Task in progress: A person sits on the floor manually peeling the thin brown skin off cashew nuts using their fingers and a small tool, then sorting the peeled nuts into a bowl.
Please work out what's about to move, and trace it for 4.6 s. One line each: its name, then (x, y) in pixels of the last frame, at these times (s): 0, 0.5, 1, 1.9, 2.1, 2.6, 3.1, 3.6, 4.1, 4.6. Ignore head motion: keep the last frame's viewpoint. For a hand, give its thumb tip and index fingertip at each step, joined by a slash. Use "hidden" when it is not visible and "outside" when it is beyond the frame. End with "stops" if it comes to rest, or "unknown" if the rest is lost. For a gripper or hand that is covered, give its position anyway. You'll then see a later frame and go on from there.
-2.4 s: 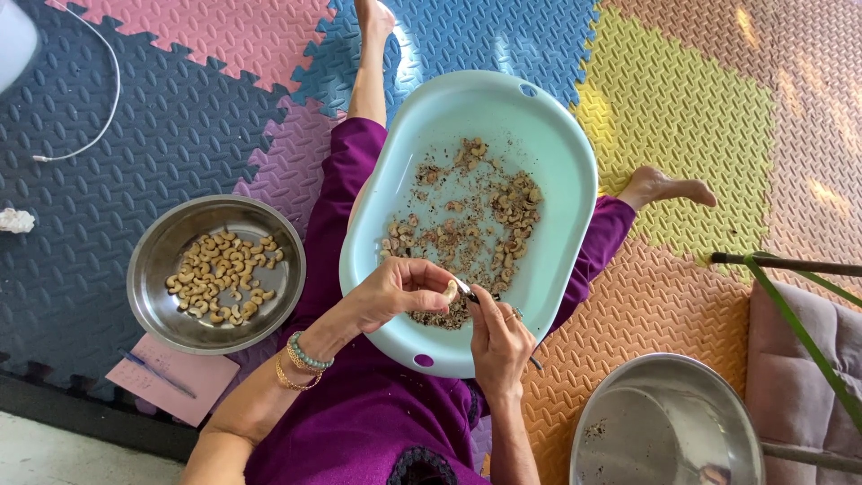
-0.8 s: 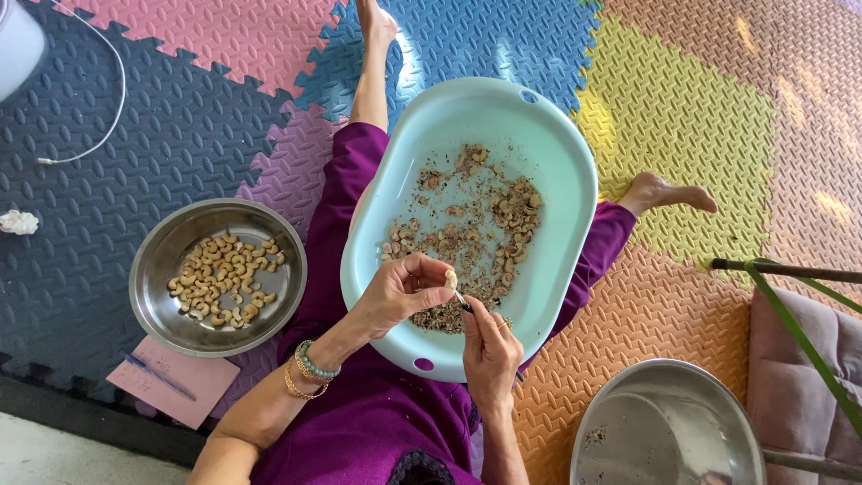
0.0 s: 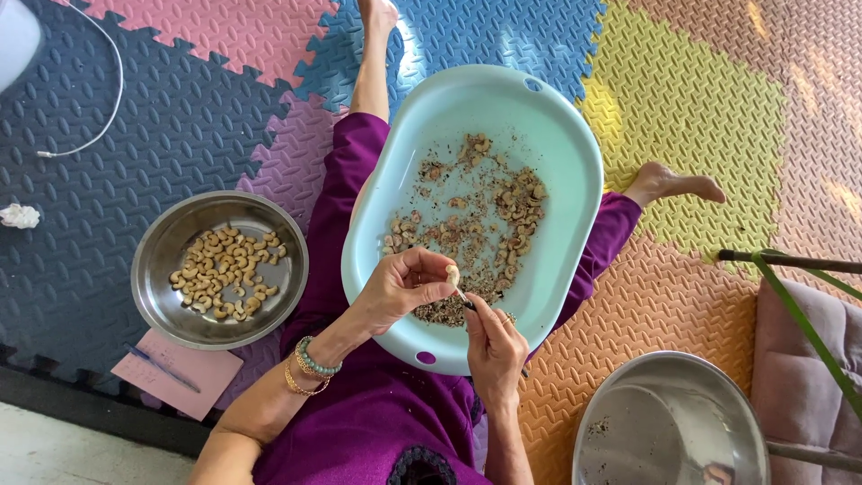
right hand: (468, 313)/(470, 295) (469, 310)/(472, 293) (477, 308)/(473, 294) (474, 305)/(471, 288) (484, 304)/(480, 289) (478, 310)/(475, 298) (483, 304)/(480, 290) (471, 309)/(469, 295) stops

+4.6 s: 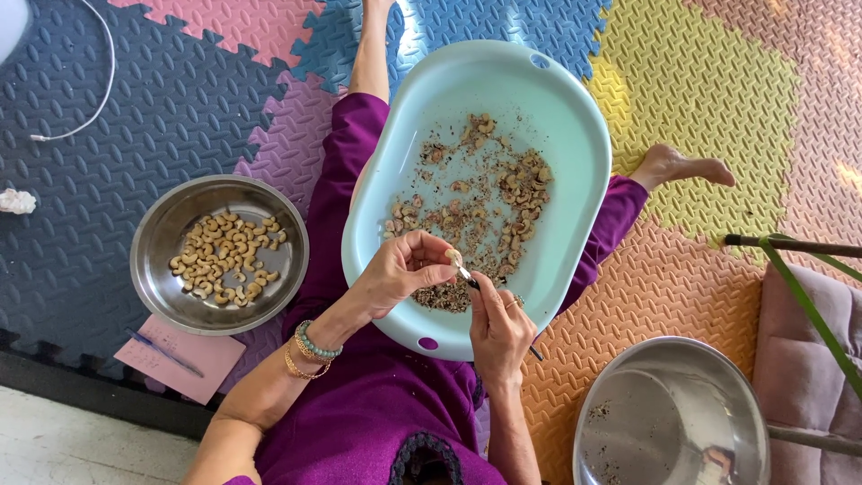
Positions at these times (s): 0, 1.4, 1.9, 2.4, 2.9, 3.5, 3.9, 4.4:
cashew nut: (454, 256) (454, 266) (449, 275) (455, 255) (459, 254) (451, 262) (457, 265) (461, 283)
left hand: (450, 271)/(450, 250) (450, 279)/(454, 265) (444, 287)/(451, 273) (449, 265)/(454, 253) (452, 264)/(457, 253) (446, 271)/(450, 261) (452, 277)/(455, 265) (456, 290)/(460, 277)

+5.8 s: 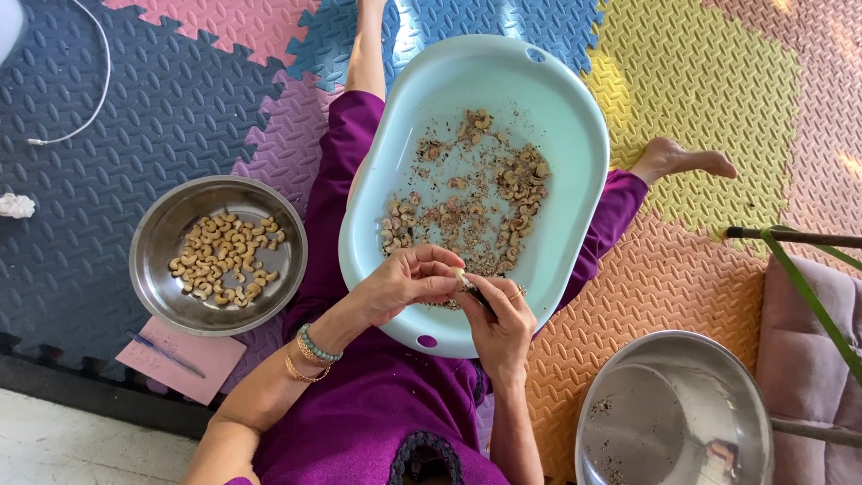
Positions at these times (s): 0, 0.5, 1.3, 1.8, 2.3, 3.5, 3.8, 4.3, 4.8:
cashew nut: (461, 279) (464, 276) (453, 254) (453, 253) (449, 257) (447, 262) (449, 256) stops
small black-handled peeling knife: (478, 295) (492, 277) (474, 271) (470, 279) stops
left hand: (452, 282)/(456, 263) (460, 284)/(465, 276) (446, 264)/(449, 244) (447, 273)/(453, 253) (445, 272)/(443, 256) (449, 268)/(455, 252) (447, 261)/(452, 241) (447, 259)/(451, 238) (451, 264)/(454, 246)
right hand: (458, 294)/(466, 276) (475, 271)/(467, 274) (476, 277)/(469, 263) (470, 286)/(472, 268) stops

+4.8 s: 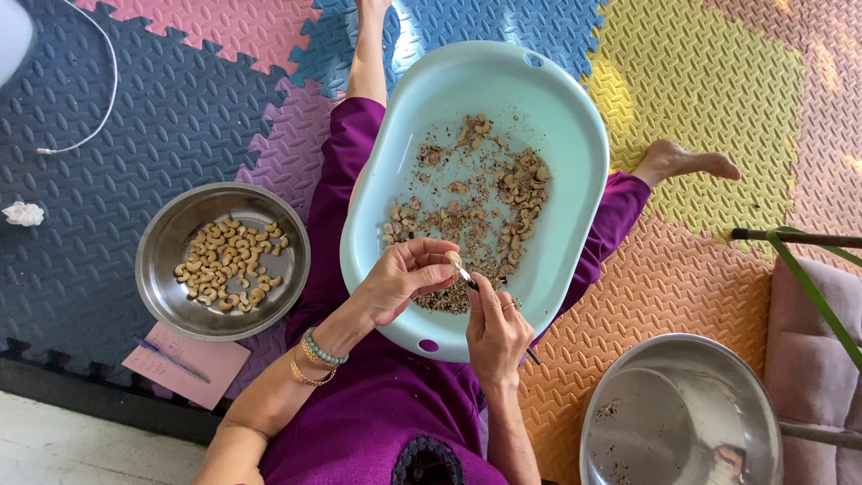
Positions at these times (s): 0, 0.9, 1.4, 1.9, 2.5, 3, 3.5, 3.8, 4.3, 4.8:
cashew nut: (454, 259) (457, 262) (457, 267) (457, 269) (454, 268) (457, 291) (408, 274) (276, 257) hidden hidden
small black-handled peeling knife: (473, 284) (477, 286) (475, 286) (475, 288) (473, 291) (483, 283) (507, 282) (513, 283) (521, 283) (521, 290)
left hand: (452, 267)/(454, 249) (450, 268)/(453, 250) (450, 273)/(454, 257) (452, 279)/(455, 260) (450, 280)/(451, 264) (449, 301)/(456, 285) (400, 271)/(416, 274) (271, 279)/(273, 255) (477, 196)/(495, 190) (499, 199)/(509, 189)
right hand: (476, 290)/(475, 275) (480, 294)/(476, 278) (479, 293)/(476, 278) (477, 296)/(474, 280) (476, 298)/(474, 281) (487, 290)/(484, 274) (508, 288)/(500, 279) (513, 290)/(510, 282) stops

